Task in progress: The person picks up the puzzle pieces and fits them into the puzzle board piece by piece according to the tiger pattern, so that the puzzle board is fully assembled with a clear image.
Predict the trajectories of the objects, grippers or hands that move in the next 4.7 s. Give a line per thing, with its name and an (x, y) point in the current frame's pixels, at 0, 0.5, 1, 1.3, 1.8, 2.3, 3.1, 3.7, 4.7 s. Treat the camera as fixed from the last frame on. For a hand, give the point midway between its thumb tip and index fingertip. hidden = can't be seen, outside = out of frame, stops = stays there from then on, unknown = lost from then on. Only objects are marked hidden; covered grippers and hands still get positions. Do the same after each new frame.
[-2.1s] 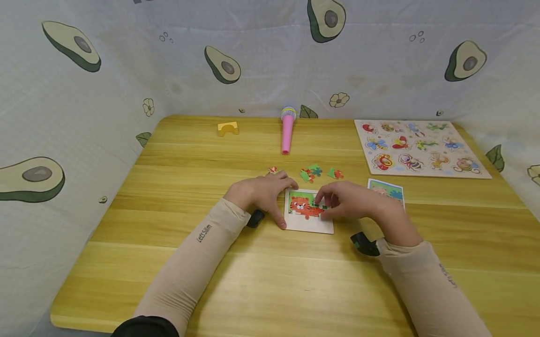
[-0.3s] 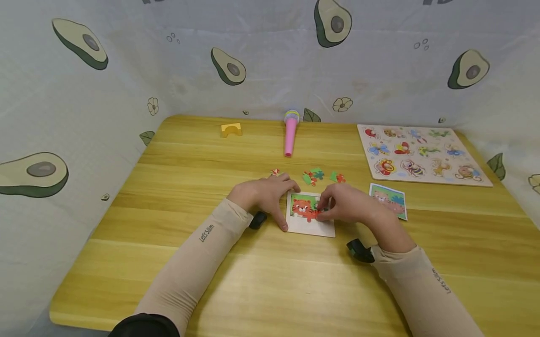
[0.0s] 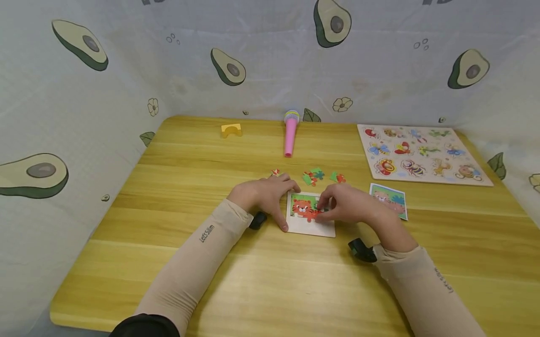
green and blue foliage puzzle piece: (317, 174) (317, 174) (317, 174) (323, 181) (322, 183) (322, 184) (323, 187) (321, 202) (321, 203)
right hand: (328, 216) (331, 184) (333, 184) (335, 183) (336, 185) (336, 186) (336, 187) (333, 201) (329, 205)

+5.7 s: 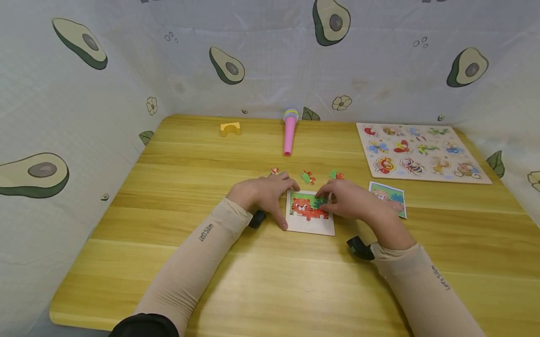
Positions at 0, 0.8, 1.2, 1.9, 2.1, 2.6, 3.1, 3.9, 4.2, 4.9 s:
light green and orange corner puzzle piece: (275, 171) (275, 171) (277, 176) (277, 177) (276, 178) (277, 181) (278, 181) (293, 207) (297, 216) (298, 218)
left hand: (304, 210) (288, 177) (290, 180) (290, 182) (290, 181) (287, 182) (288, 182) (304, 211) (307, 217) (306, 219)

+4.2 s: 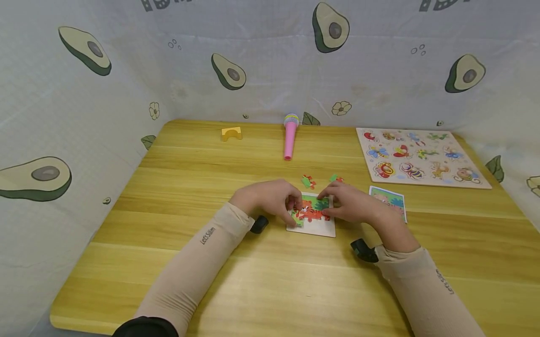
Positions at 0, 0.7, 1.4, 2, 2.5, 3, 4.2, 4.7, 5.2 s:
green puzzle piece with tiger paws: (309, 182) (309, 182) (309, 182) (309, 182) (309, 182) (309, 182) (308, 181) (318, 185) (326, 186)
right hand: (330, 207) (330, 208) (330, 208) (329, 208) (330, 208) (329, 208) (321, 193) (333, 191) (342, 193)

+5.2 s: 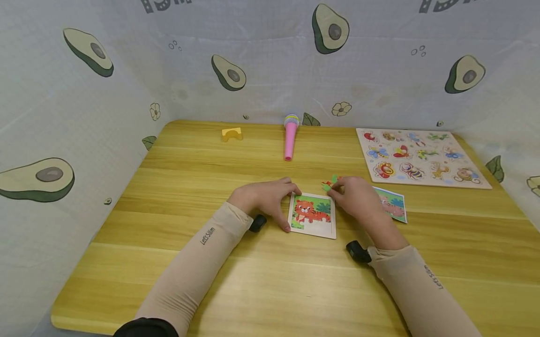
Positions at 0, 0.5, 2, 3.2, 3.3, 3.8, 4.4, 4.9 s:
green puzzle piece with tiger paws: (327, 186) (328, 186) (311, 217) stops
right hand: (342, 194) (343, 189) (321, 221) (319, 220) (318, 220) (318, 221) (318, 221) (321, 216)

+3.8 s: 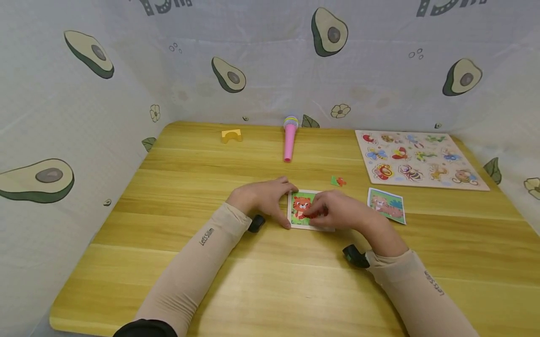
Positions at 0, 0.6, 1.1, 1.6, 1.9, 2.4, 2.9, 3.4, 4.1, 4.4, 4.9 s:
green and red-orange corner puzzle piece: (337, 182) (337, 182) (337, 182) (335, 182) (337, 183) (343, 187) (342, 189) (340, 188) (339, 191) (337, 194) (322, 217)
right hand: (317, 222) (318, 222) (320, 217) (344, 186) (345, 188) (349, 189) (348, 189) (349, 192) (348, 193) (346, 196) (332, 220)

